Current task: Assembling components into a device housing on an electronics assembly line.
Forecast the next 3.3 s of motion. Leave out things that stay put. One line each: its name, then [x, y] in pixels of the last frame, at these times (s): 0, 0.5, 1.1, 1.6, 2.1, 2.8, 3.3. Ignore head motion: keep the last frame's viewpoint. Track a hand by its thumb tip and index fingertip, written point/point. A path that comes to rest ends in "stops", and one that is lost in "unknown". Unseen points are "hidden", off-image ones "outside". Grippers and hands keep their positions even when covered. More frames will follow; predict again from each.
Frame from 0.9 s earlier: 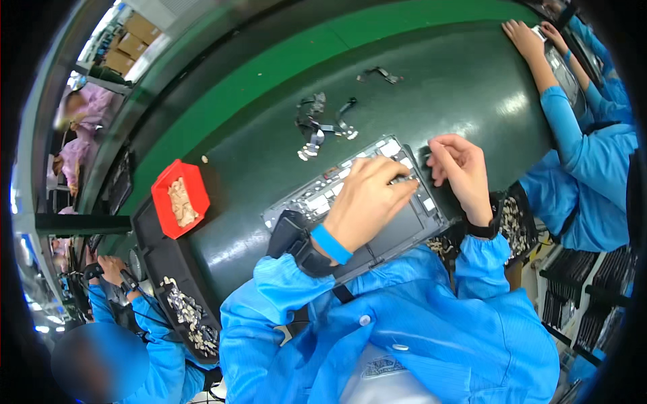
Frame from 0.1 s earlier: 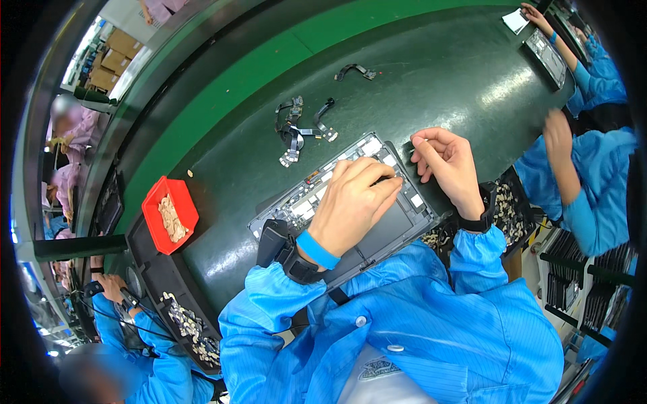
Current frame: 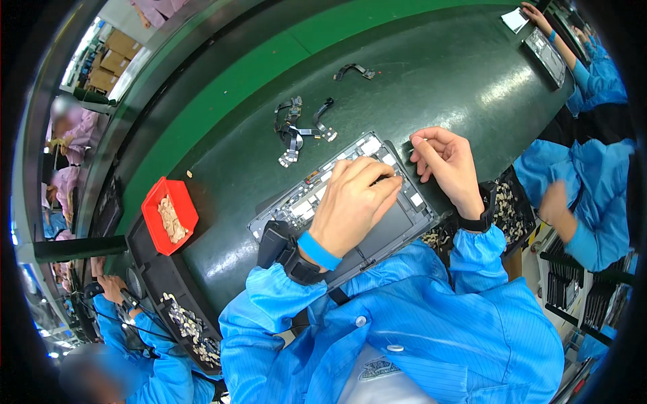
left hand: [395, 194]/[397, 183] [389, 191]/[394, 179] [380, 236]/[378, 172] [374, 230]/[364, 167] [389, 235]/[372, 182] [408, 232]/[387, 180] [412, 238]/[392, 189]
right hand: [415, 141]/[410, 141] [407, 147]/[402, 146] [388, 160]/[388, 157] [373, 166]/[380, 159] [382, 168]/[393, 159] [399, 166]/[409, 166] [404, 168]/[412, 169]

